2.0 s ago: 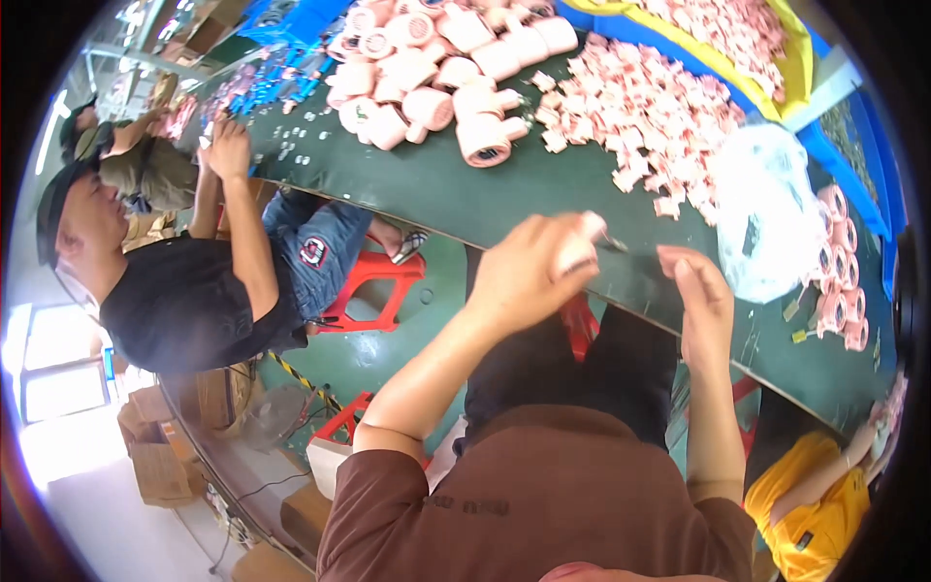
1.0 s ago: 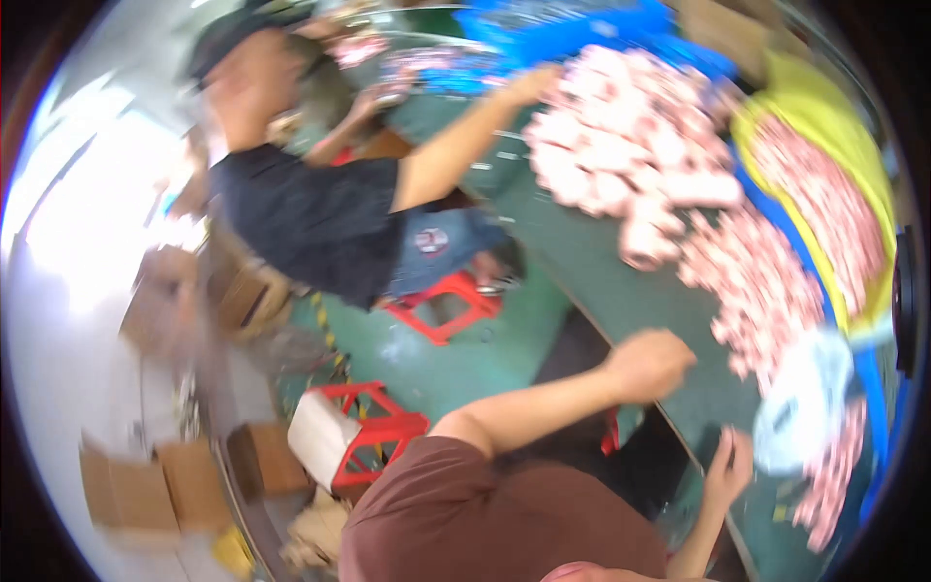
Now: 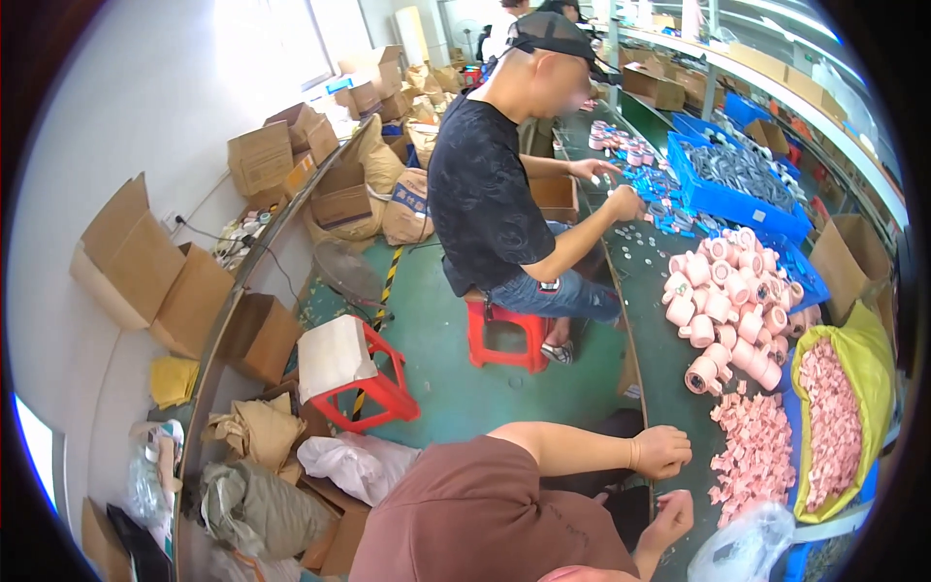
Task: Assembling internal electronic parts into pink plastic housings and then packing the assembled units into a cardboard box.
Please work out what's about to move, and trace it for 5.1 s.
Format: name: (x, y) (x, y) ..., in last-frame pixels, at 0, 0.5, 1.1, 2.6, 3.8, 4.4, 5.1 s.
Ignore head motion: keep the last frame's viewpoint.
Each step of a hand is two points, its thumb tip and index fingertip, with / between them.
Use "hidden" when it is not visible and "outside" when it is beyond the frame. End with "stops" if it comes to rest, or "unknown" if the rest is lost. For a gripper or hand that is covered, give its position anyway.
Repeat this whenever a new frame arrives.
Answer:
open cardboard box: (262, 338) (262, 338) (262, 338) (262, 338) (262, 339) (335, 366) (486, 388)
left hand: (677, 465)/(678, 462) (676, 468)/(679, 462) (451, 399)/(454, 396) (312, 424)/(312, 427) (253, 363)/(251, 362) (308, 417)/(302, 404) (438, 328)/(438, 313)
right hand: (680, 494)/(664, 506) (671, 469)/(657, 483) (555, 414)/(562, 421) (351, 353)/(345, 344) (416, 397)/(413, 391) (463, 377)/(467, 372) (579, 418)/(575, 402)

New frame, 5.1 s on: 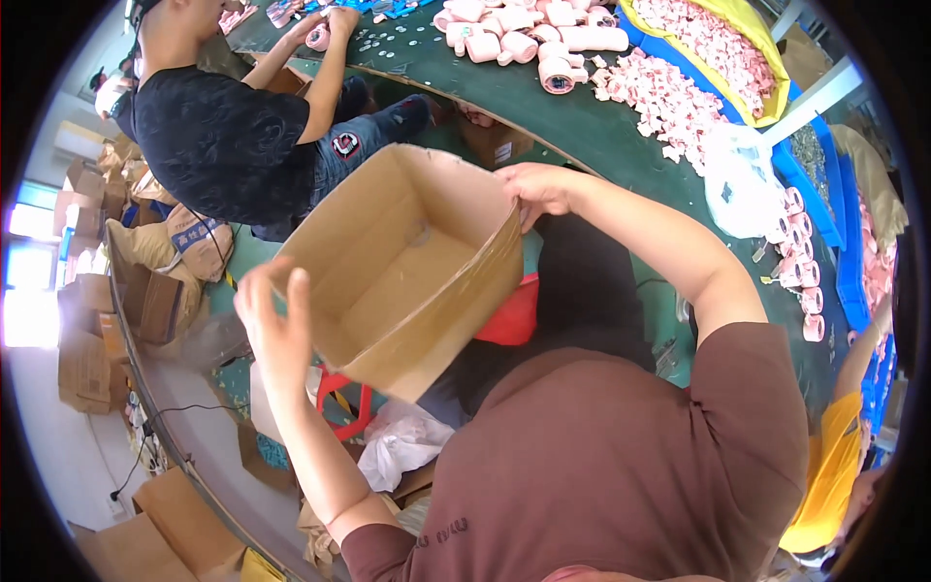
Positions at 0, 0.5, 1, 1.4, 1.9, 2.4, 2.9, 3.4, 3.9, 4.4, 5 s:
open cardboard box: (400, 269) (426, 234) (448, 188) (464, 185) (466, 185) (450, 180) (440, 180) (418, 161) (451, 161) (444, 176) (439, 177)
pair of pink housings: (559, 68) (559, 68) (540, 72) (482, 172) (550, 146) (550, 146) (550, 146) hidden hidden hidden hidden
handful of pink housings: hidden hidden hidden hidden (550, 42) (482, 86) (481, 194) (481, 194) hidden hidden hidden
handful of pink housings: hidden hidden hidden hidden hidden hidden (449, 33) (438, 89) (470, 144) hidden hidden
pink plastic housing: hidden hidden hidden hidden hidden (588, 71) (588, 71) (588, 71) (588, 71) (588, 71) (478, 165)
pink plastic housing: hidden hidden hidden hidden hidden hidden hidden (489, 53) (492, 57) (480, 137) hidden
left hand: (302, 276)/(287, 265) (345, 284)/(349, 273) (399, 235)/(371, 205) (424, 221)/(391, 186) (414, 238)/(376, 200) (398, 219)/(363, 185) (385, 225)/(354, 194) (369, 197)/(340, 166) (388, 187)/(363, 143) (382, 198)/(363, 161) (382, 199)/(364, 165)
right hand: (498, 204)/(479, 198) (516, 103)/(524, 77) (525, 103)/(515, 71) (476, 207)/(460, 189) (530, 43)/(539, 8) (486, 126)/(477, 110) (418, 84)/(421, 65) (417, 112)/(412, 85) (470, 70)/(468, 56) (491, 121)/(491, 103) (465, 186)/(461, 171)

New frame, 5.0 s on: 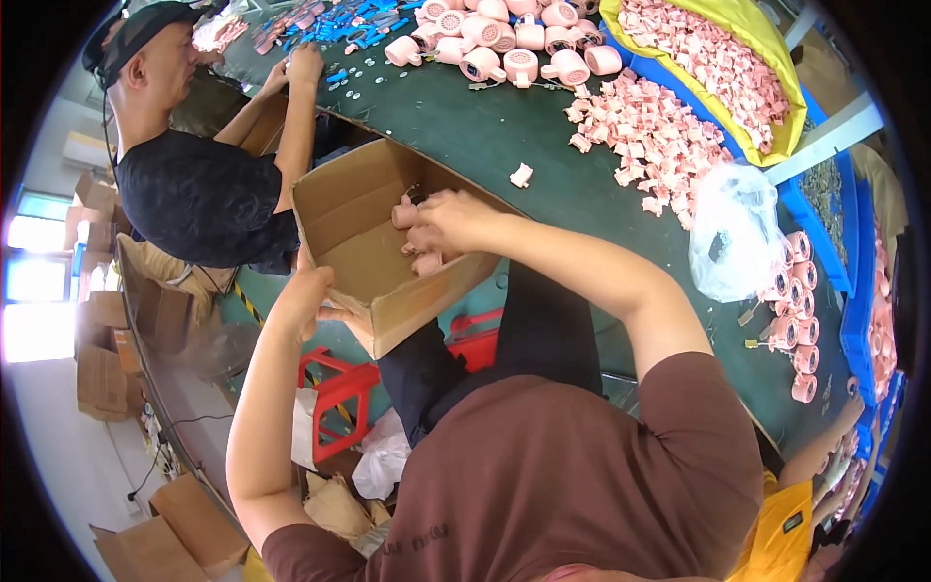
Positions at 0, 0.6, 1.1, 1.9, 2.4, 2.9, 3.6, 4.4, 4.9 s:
open cardboard box: (393, 244) (396, 241) (393, 235) (389, 238) (379, 236) (375, 245) (362, 232) (377, 232) (380, 237)
handful of pink housings: (502, 65) (502, 65) (502, 65) (490, 60) (440, 113) (370, 161) hidden hidden hidden
handful of pink housings: hidden hidden hidden hidden hidden (395, 63) (413, 65) (482, 101) (400, 187)
left hand: (337, 273)/(325, 230) (328, 282)/(313, 239) (327, 278)/(311, 237) (318, 293)/(301, 251) (321, 278)/(309, 241) (323, 277)/(309, 236) (321, 271)/(303, 241) (325, 271)/(312, 230) (326, 273)/(315, 229)
right hand: (428, 242)/(425, 224) (568, 77)/(581, 42) (560, 66)/(571, 37) (431, 87)/(449, 60) (429, 124)/(433, 95) (380, 200)/(367, 168) (408, 71)/(409, 40) (462, 85)/(475, 58) (389, 150)/(383, 129)

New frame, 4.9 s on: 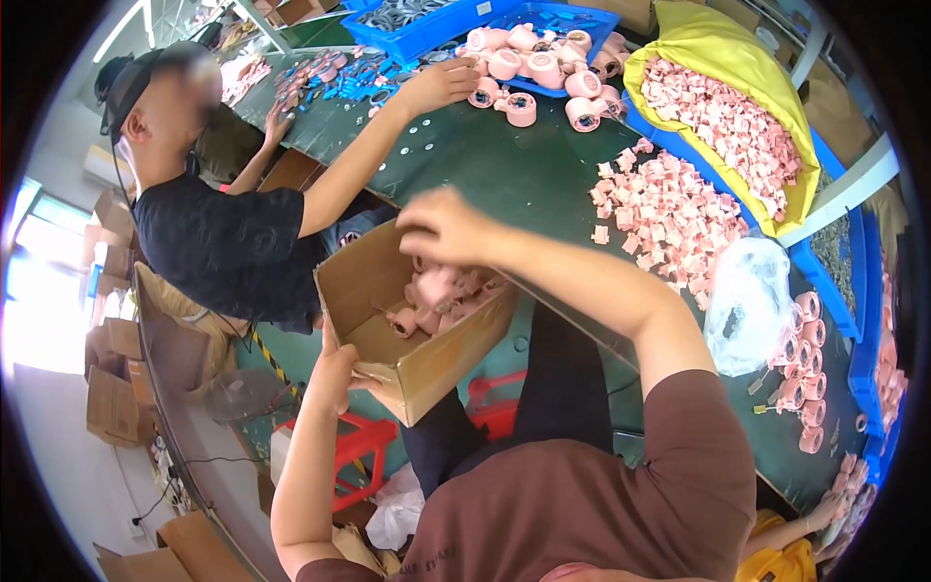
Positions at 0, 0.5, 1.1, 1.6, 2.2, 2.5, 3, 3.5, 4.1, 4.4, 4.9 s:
open cardboard box: (412, 317) (413, 306) (410, 311) (403, 315) (412, 309) (403, 303) (408, 303) (407, 314) (399, 300) stops
handful of pink housings: (589, 111) (573, 138) (540, 124) (459, 167) hidden hidden hidden hidden hidden hidden hidden
pink plastic housing: hidden hidden hidden hidden hidden (585, 48) (486, 129) (388, 317) hidden hidden hidden
pink plastic housing: hidden hidden hidden hidden hidden hidden hidden (599, 71) (617, 74) (597, 71) (456, 145)
left hand: (358, 351)/(346, 304) (354, 353)/(341, 309) (353, 356)/(340, 310) (349, 356)/(336, 311) (347, 359)/(337, 316) (341, 365)/(329, 324) (341, 358)/(334, 319) (341, 363)/(332, 322) (332, 362)/(323, 327) (333, 356)/(327, 321) (335, 365)/(328, 325)
right hand: (422, 231)/(416, 209) (546, 118)/(557, 98) (473, 144)/(491, 113) (460, 189)/(455, 160) (483, 99)/(500, 79) (544, 58)/(564, 52) (486, 147)/(479, 139) (396, 291)/(395, 275) (596, 79)/(610, 63) (581, 83)/(603, 62) (454, 164)/(460, 161)

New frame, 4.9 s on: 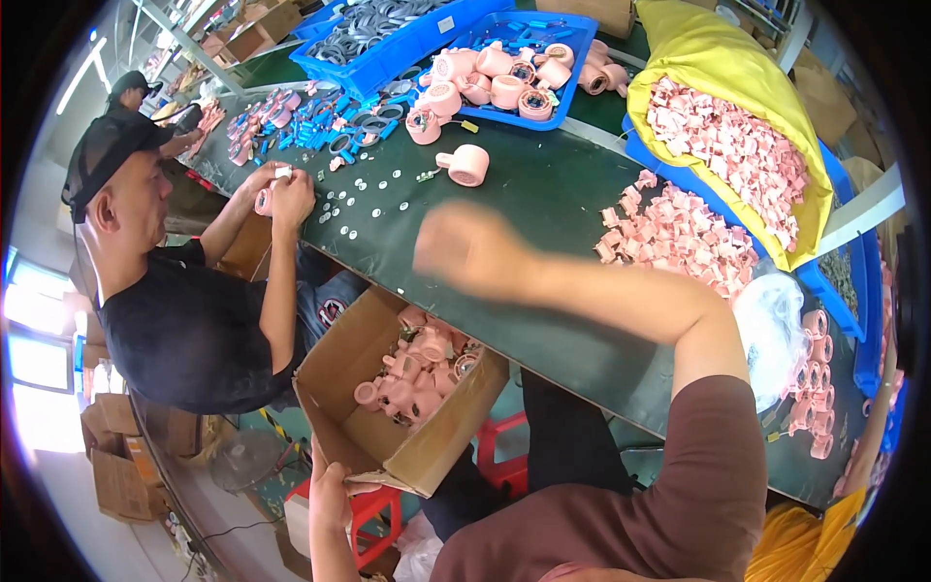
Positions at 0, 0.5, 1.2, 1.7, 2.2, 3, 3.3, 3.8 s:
open cardboard box: (399, 388) hidden hidden (381, 380) (378, 387) (387, 382) stops
pink plastic housing: hidden hidden (613, 98) (603, 110) (580, 109) (544, 157) (489, 203) (489, 203)
pink plastic housing: hidden hidden hidden (626, 113) (600, 120) (577, 199) (516, 256) (516, 256)
right hand: (437, 246)/(443, 237) (600, 75)/(610, 60) (601, 65)/(609, 50) (607, 99)/(616, 82) (583, 109)/(582, 85) (548, 178)/(559, 156) (537, 112)/(566, 111) (620, 129)/(608, 118)

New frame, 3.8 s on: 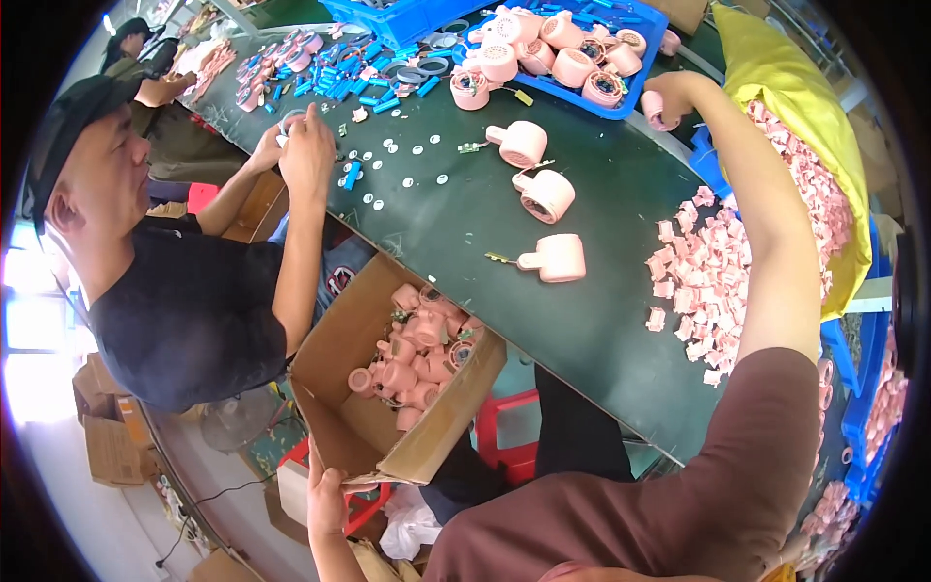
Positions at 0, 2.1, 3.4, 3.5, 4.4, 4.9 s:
open cardboard box: (394, 368) (407, 406) (412, 418) (415, 408) (491, 336) (495, 331)
pink plastic housing: (659, 108) (608, 228) hidden hidden hidden hidden
left hand: (338, 473)/(318, 429) (345, 473)/(324, 428) (351, 475)/(330, 426) (354, 479)/(332, 431) (442, 367)/(440, 356) (443, 410)/(446, 398)
right hand: (675, 128)/(664, 113) (594, 230)/(551, 184) (489, 388)/(504, 364) (504, 360)/(517, 354) (539, 349)/(533, 343) (506, 393)/(503, 393)

